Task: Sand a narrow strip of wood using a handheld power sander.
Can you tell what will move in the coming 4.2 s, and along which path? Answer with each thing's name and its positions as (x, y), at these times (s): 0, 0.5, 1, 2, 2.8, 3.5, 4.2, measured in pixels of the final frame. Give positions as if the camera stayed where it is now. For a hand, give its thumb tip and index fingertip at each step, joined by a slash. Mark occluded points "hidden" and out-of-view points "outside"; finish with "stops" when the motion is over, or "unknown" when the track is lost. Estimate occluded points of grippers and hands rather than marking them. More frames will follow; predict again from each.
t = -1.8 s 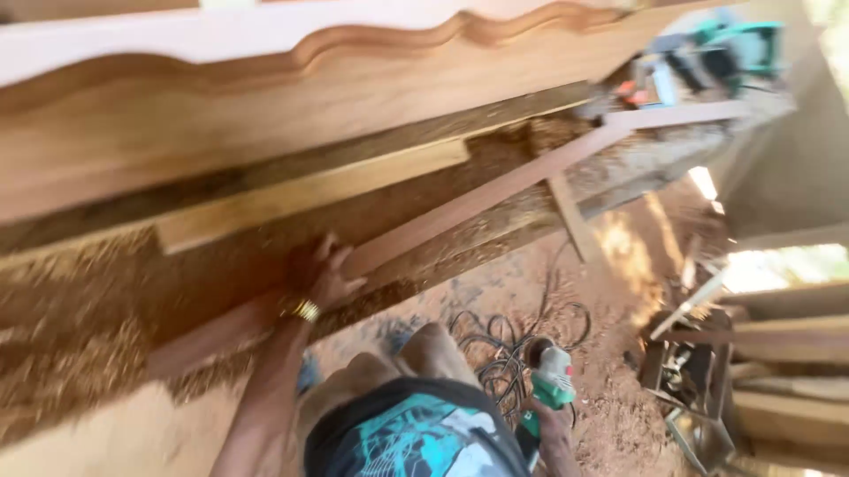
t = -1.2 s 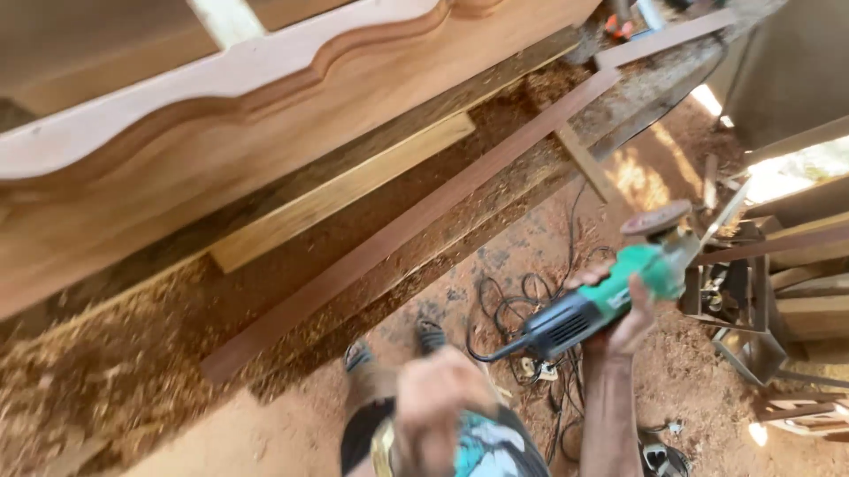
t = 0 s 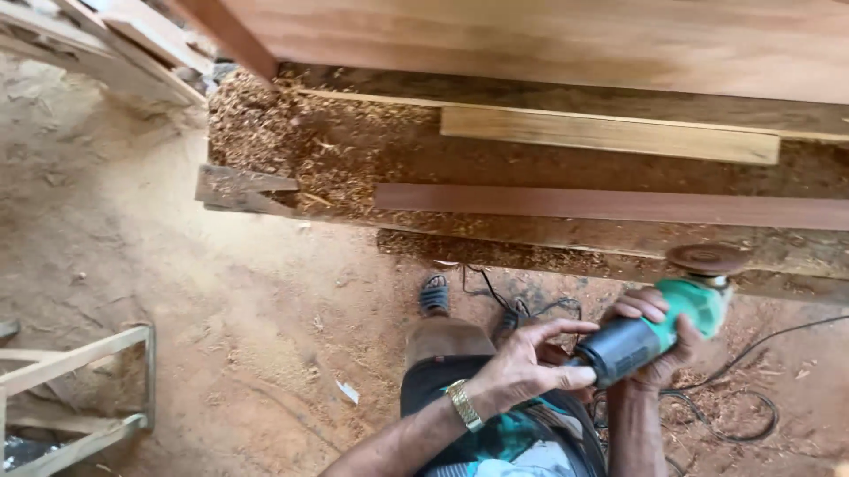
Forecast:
green handheld power sander: (663, 322) (488, 266) (377, 270) (368, 249) (372, 248) (404, 253) (455, 243)
left hand: (582, 382)/(596, 329) (416, 351)/(439, 303) (320, 322)/(305, 314) (429, 336)/(409, 296) (433, 327)/(415, 289) (464, 328)/(441, 298) (499, 326)/(476, 295)
right hand: (684, 324)/(667, 297) (491, 265)/(493, 241) (351, 286)/(385, 254) (349, 266)/(380, 242) (366, 271)/(391, 236) (387, 280)/(420, 241) (435, 267)/(465, 243)

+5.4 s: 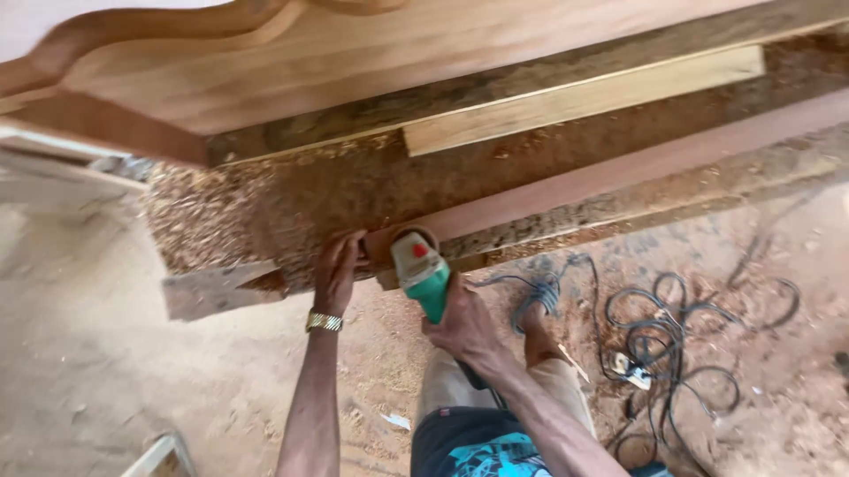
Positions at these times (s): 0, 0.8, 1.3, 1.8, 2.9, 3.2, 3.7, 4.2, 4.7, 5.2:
green handheld power sander: (431, 294) (525, 263) (565, 236) (486, 267) (421, 295) (467, 283) (543, 258) (651, 237) (676, 215) (523, 245)
long narrow reddish wood strip: (643, 164) (641, 166) (599, 170) (576, 176) (604, 173) (632, 163) (615, 165) (621, 162) (608, 171) (599, 168)
left hand: (351, 237)/(360, 228) (372, 261)/(358, 235) (320, 265)/(306, 240) (319, 267)/(305, 243) (318, 238)/(343, 229) (382, 226)/(374, 219) (384, 220)/(362, 228) (382, 216)/(360, 227) (373, 212)/(360, 229) (340, 210)/(345, 229)
right hand: (423, 318)/(444, 286) (509, 285)/(534, 251) (531, 260)/(567, 228) (463, 295)/(491, 260) (418, 322)/(435, 285) (459, 310)/(478, 277) (532, 286)/(553, 255) (629, 264)/(656, 229) (640, 240)/(671, 209) (510, 272)/(531, 233)

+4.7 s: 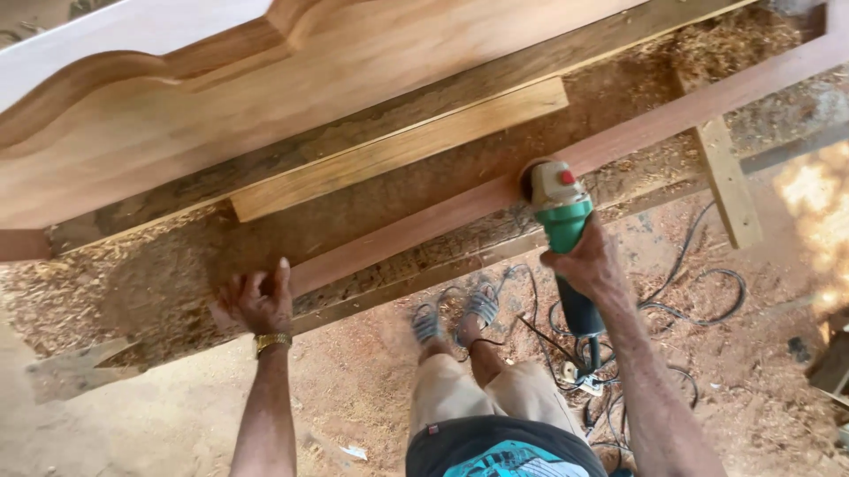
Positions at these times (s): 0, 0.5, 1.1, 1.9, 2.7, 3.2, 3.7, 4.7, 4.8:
green handheld power sander: (566, 231) (430, 276) (401, 280) (528, 249) (682, 203) (656, 224) (519, 260) (465, 278) (487, 270)
long narrow reddish wood strip: (520, 184) (503, 185) (493, 192) (525, 193) (511, 204) (518, 197) (492, 197) stops
left hand: (285, 260)/(274, 278) (249, 263)/(259, 281) (277, 270)/(261, 281) (353, 240)/(339, 257) (352, 250)/(337, 269) (353, 241)/(341, 261) (344, 232)/(332, 251) (367, 259)/(348, 237) (376, 266)/(351, 243)
right hand: (537, 258)/(564, 224) (418, 306)/(437, 263) (398, 310)/(415, 268) (519, 284)/(537, 243) (648, 231)/(679, 195) (621, 249)/(653, 215) (493, 292)/(520, 255) (456, 308)/(474, 266) (476, 304)/(496, 265)

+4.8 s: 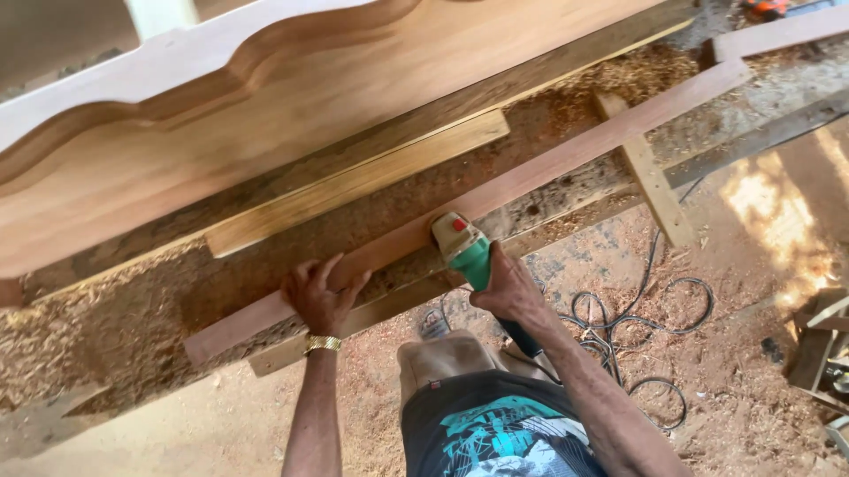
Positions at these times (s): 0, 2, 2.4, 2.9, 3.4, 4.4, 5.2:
green handheld power sander: (475, 265) (548, 277) (498, 288) (479, 283) (598, 253) (540, 259) (624, 258)
long narrow reddish wood strip: (478, 203) (339, 268) (371, 265) (379, 264) stops
left hand: (370, 273)/(345, 253) (355, 282)/(350, 251) (388, 250)/(383, 247) (368, 235)/(371, 257) (358, 240)/(361, 263) stops
right hand: (467, 297)/(482, 260) (550, 314)/(568, 277) (478, 314)/(508, 285) (467, 309)/(492, 282) (581, 283)/(604, 242) (531, 293)/(549, 256) (605, 292)/(627, 242)

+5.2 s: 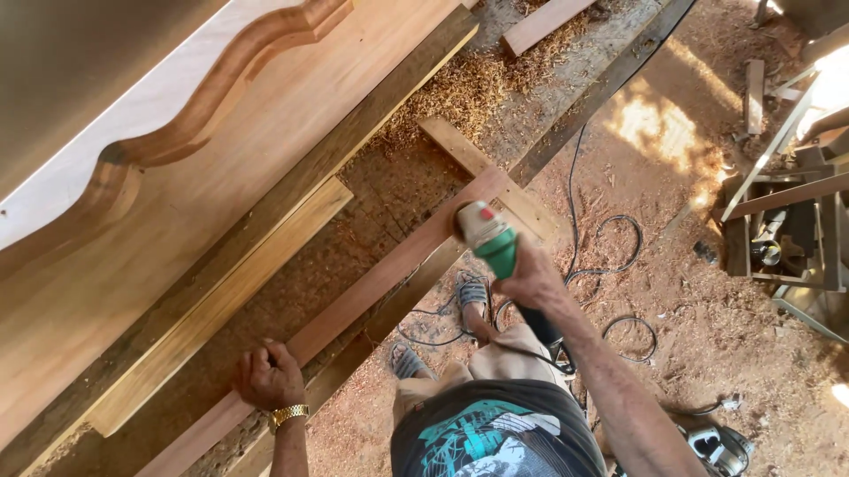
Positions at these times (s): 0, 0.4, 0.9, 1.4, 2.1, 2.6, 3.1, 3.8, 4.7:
green handheld power sander: (501, 256) (523, 236) (425, 304) (417, 314) (589, 244) (600, 303) (520, 318) (506, 337) (387, 399)
long narrow reddish wood strip: (299, 350) (291, 350) (284, 356) (306, 336) (299, 353) (330, 304) (328, 314) (370, 280) (357, 287)
left hand: (263, 339)/(275, 357) (261, 339)/(274, 358) (256, 344)/(269, 359) (252, 341)/(258, 363) (320, 366)/(279, 339) (358, 306)/(326, 286) (338, 319)/(311, 309) (296, 437)/(249, 409) outside
right hand: (497, 294)/(499, 239) (510, 268)/(525, 222) (427, 343)/(436, 299) (428, 344)/(432, 307) (565, 273)/(591, 233) (570, 323)/(603, 292) (500, 342)/(522, 303) (500, 369)/(510, 317) (372, 441)/(386, 386)

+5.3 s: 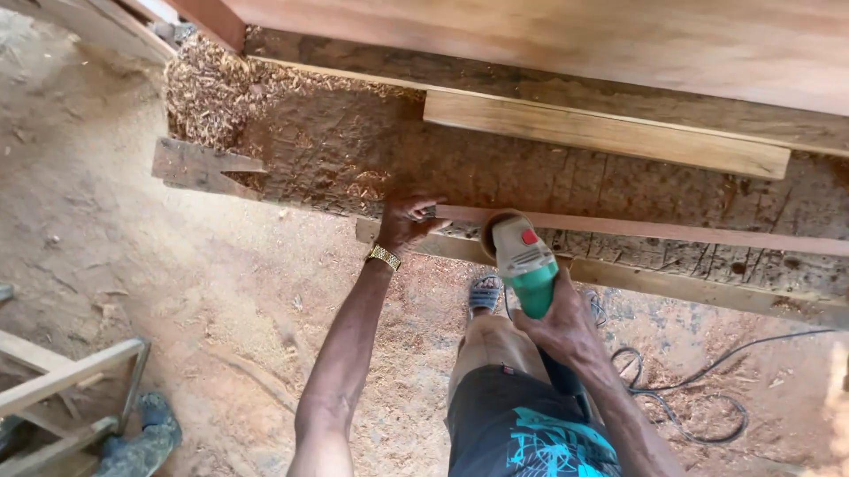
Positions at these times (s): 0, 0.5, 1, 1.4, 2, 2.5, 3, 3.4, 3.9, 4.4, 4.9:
green handheld power sander: (535, 290) (494, 269) (508, 275) (558, 290) (494, 273) (614, 289) (737, 306) (614, 288) (650, 281) (764, 296) (748, 326)
long narrow reddish wood strip: (690, 233) (682, 240) (709, 239) (719, 237) (713, 230) (734, 236) (745, 239) (753, 236) (770, 238) (764, 235) (791, 239)
left hand: (452, 219)/(445, 199) (445, 220)/(447, 203) (447, 219)/(452, 206) (453, 215)/(457, 203) (447, 215)/(449, 202) (455, 217)/(458, 201) (455, 221)/(457, 206) (460, 219)/(462, 203) (459, 215)/(465, 196) (454, 211)/(453, 193) (615, 235)/(599, 213)
right hand: (512, 316)/(542, 278) (474, 294)/(501, 259) (490, 297)/(515, 266) (533, 310)/(565, 272) (488, 298)/(507, 262) (590, 310)/(624, 279) (685, 310)/(735, 290) (587, 308)/(628, 283) (626, 302)/(663, 277) (730, 322)/(781, 291) (715, 343)/(749, 323)

